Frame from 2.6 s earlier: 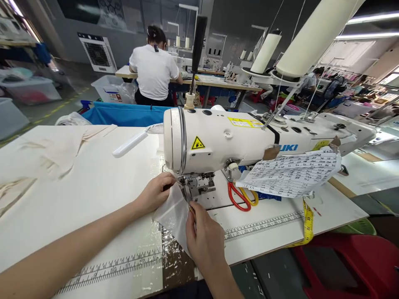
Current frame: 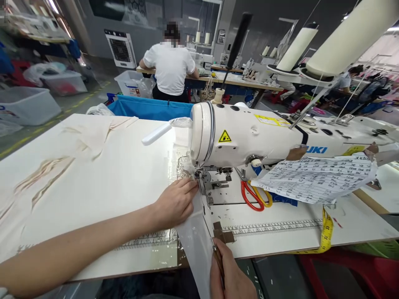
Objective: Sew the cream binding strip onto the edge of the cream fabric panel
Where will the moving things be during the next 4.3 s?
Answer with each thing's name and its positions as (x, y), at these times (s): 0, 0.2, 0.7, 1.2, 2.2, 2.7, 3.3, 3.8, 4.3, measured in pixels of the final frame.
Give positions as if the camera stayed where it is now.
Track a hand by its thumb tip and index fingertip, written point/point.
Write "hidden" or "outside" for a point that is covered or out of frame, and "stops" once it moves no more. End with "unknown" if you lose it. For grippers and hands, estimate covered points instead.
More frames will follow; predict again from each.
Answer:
wooden-handled awl: (216, 250) (217, 250) (213, 240) (209, 230) (203, 215) (212, 225) (227, 232) (227, 231) (219, 225)
cream fabric panel: (195, 237) (196, 238) (197, 234) (199, 225) (188, 207) (194, 203) (187, 175) (186, 172) (186, 165)
left hand: (193, 198)/(200, 186) (191, 199)/(200, 188) (193, 201)/(200, 185) (195, 208)/(201, 192) (188, 188)/(196, 182) (195, 204)/(199, 192) (195, 209)/(200, 194) (196, 209)/(200, 193) (194, 199)/(197, 187)
right hand: (216, 257)/(211, 238) (217, 257)/(211, 237) (216, 248)/(209, 231) (216, 238)/(206, 224) (207, 222)/(199, 211) (212, 230)/(206, 219) (221, 235)/(218, 223) (221, 235)/(219, 223) (214, 224)/(213, 213)

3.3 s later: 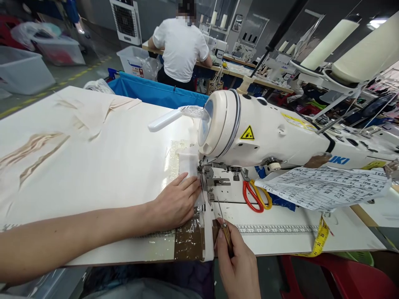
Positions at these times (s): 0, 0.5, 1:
wooden-handled awl: (226, 230) (225, 229) (220, 224)
cream fabric panel: (190, 169) (189, 165) (189, 158)
left hand: (195, 204)/(201, 189) (196, 204)/(202, 188) (195, 194)/(199, 181)
right hand: (221, 233)/(217, 220) (220, 233)/(218, 220) (216, 222)/(214, 210)

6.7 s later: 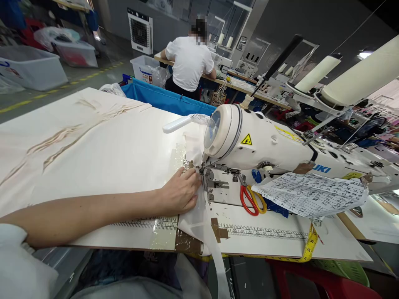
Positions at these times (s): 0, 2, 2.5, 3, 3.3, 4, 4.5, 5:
wooden-handled awl: hidden (208, 244) (207, 246) (207, 248) (208, 234) (224, 221) (214, 219) (207, 197)
cream fabric panel: (193, 220) (193, 226) (192, 223) (194, 220) (197, 213) (203, 204) (198, 196) (196, 183)
left hand: (198, 196)/(201, 183) (194, 191)/(198, 183) (195, 189)/(200, 178) (197, 197)/(201, 184) (196, 198)/(202, 185) (199, 182)/(199, 182) (195, 176)/(196, 178) (195, 177)/(198, 178)

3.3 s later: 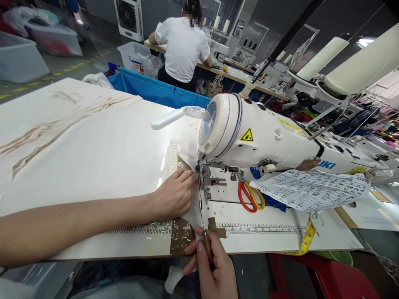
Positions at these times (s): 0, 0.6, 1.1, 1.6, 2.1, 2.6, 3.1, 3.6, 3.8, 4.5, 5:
wooden-handled awl: (205, 237) (222, 226) (211, 220) (204, 197) (205, 197) (206, 196) (205, 195) stops
cream fabric panel: (193, 214) (199, 205) (195, 195) (191, 181) (193, 180) (192, 179) stops
left hand: (192, 197)/(198, 183) (196, 180)/(195, 180) (190, 174)/(192, 176) (191, 176)/(194, 176) (196, 172)/(195, 175) (193, 173)/(194, 176) (196, 172)/(194, 176) (196, 170)/(192, 175) (196, 171)/(192, 176) (197, 171)/(189, 174) (196, 172)/(193, 173)
right hand: (200, 238)/(192, 229) (210, 229)/(202, 219) (207, 223)/(205, 210) (209, 202)/(202, 191) (210, 202)/(203, 191) (210, 202)/(204, 191) (210, 200)/(204, 190) stops

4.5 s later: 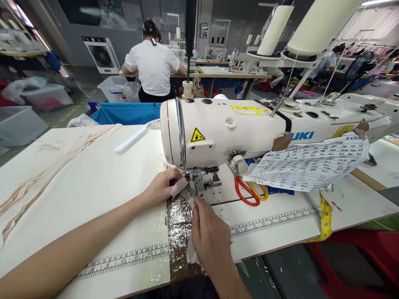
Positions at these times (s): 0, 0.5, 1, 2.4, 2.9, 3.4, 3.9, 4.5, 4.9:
wooden-handled awl: (195, 203) (195, 203) (195, 203) hidden hidden hidden (210, 236) (204, 219) (203, 218)
cream fabric panel: (181, 188) (182, 188) (181, 187) (194, 236) (194, 265) (193, 271) (190, 255) (187, 237) (187, 237)
left hand: (184, 181)/(178, 186) (183, 183)/(182, 184) (183, 181)/(179, 185) (178, 203)/(190, 193) (176, 198)/(190, 189) (180, 193)/(188, 190) (177, 190)/(187, 188) (178, 195)/(187, 191) (181, 199)/(187, 190)

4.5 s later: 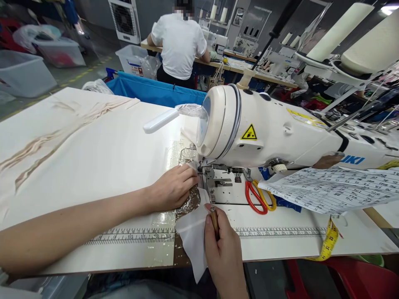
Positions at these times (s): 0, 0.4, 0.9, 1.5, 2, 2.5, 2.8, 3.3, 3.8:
wooden-handled awl: (213, 215) (213, 214) (208, 213) (212, 210) (207, 198) stops
cream fabric panel: (194, 228) (193, 227) (192, 223) (192, 207) (189, 203) stops
left hand: (191, 186)/(200, 184) (192, 190)/(198, 182) (196, 187)/(196, 184) (193, 172)/(195, 177) (197, 172)/(196, 177) stops
right hand: (209, 219)/(205, 206) (209, 215)/(204, 203) (202, 216)/(198, 204) (211, 215)/(209, 201) (214, 204)/(206, 192) stops

